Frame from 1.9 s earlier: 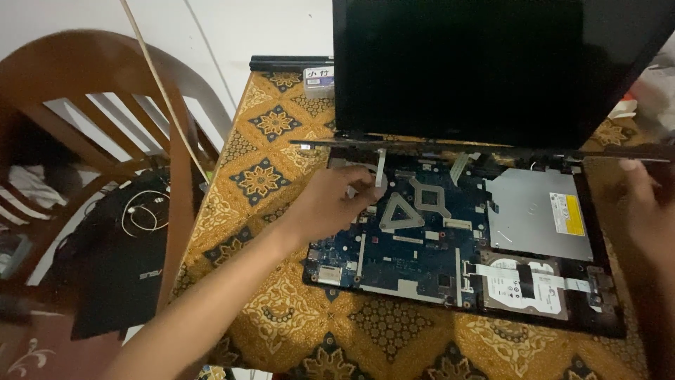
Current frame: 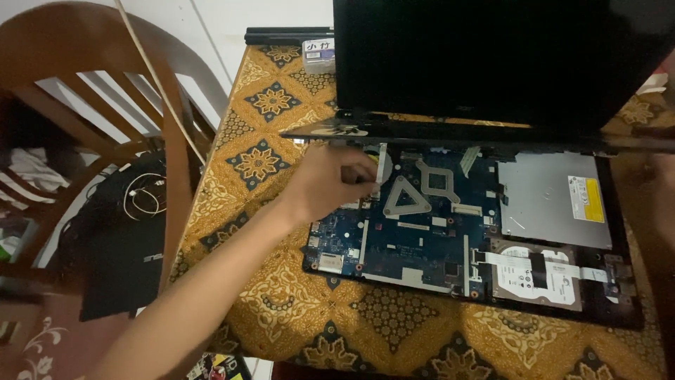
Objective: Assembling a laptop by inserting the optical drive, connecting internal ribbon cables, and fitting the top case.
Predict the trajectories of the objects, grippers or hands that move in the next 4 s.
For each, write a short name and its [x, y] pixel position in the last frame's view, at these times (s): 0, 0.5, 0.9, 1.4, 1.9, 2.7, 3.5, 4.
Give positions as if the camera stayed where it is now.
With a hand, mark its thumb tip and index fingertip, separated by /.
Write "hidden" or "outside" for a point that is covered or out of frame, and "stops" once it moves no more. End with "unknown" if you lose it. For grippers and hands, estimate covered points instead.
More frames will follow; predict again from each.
black laptop top case with keyboard: hidden hidden hidden [505, 106] [502, 105] [507, 104] [509, 98] [503, 92]
narrow white ribbon cable: [381, 165] [382, 164] [380, 151] [383, 154] [385, 152] [389, 149] [383, 143] [383, 153]
left hand: [374, 187]/[378, 181] [374, 185]/[380, 182] [374, 187]/[375, 182] [379, 189]/[378, 181] [379, 183]/[381, 178] [379, 175]/[386, 170] [385, 128]/[397, 128] [390, 146]/[395, 146]

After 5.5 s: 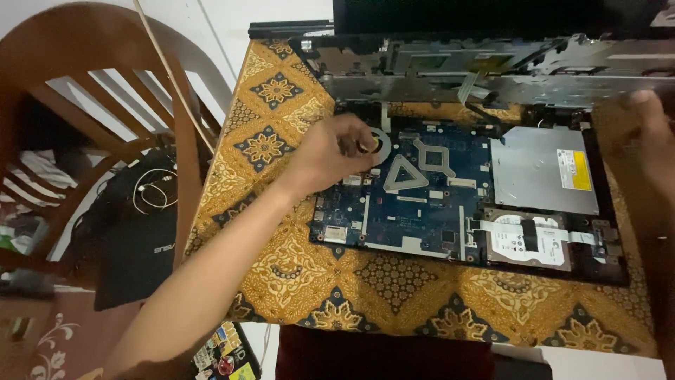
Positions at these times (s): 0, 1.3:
left hand: [378, 159]/[373, 147] [378, 155]/[388, 145]
right hand: [631, 92]/[605, 103] [631, 95]/[644, 99]

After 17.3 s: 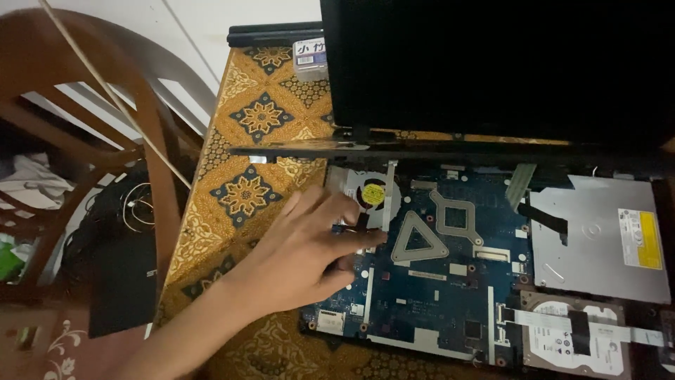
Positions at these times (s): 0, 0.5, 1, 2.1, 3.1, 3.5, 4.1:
black laptop top case with keyboard: hidden hidden [493, 153] [542, 237] [550, 211] [553, 191] [574, 226]
left hand: [352, 254]/[379, 240] [332, 243]/[327, 247] [330, 227]/[264, 197] [313, 226]/[322, 205] [307, 193]/[321, 188] [311, 172]/[321, 162] [304, 215]/[322, 197]

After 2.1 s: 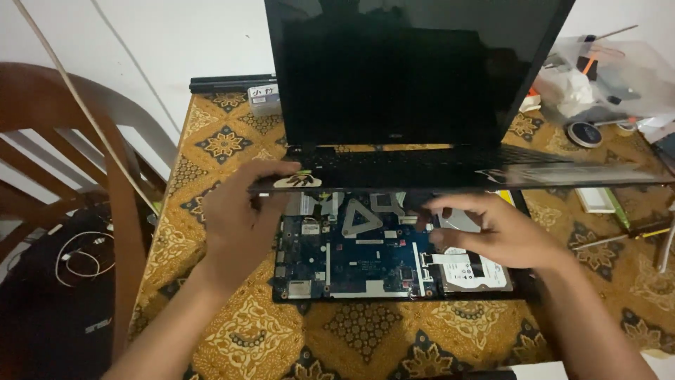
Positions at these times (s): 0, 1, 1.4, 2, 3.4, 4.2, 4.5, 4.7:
black laptop top case with keyboard: [422, 169] [423, 154] [422, 143] [435, 158] [424, 187] stops
left hand: [286, 188]/[292, 169] [281, 163]/[291, 155] [284, 146]/[289, 140] [280, 176]/[293, 158] [393, 274]/[420, 277] [393, 276]/[408, 268] [419, 277]/[410, 250] [423, 263]/[422, 245]
right hand: [438, 239]/[416, 220] [441, 236]/[434, 254] [439, 236]/[421, 263] [544, 186]/[593, 155] [560, 213]/[563, 205] [554, 215]/[557, 207] stops

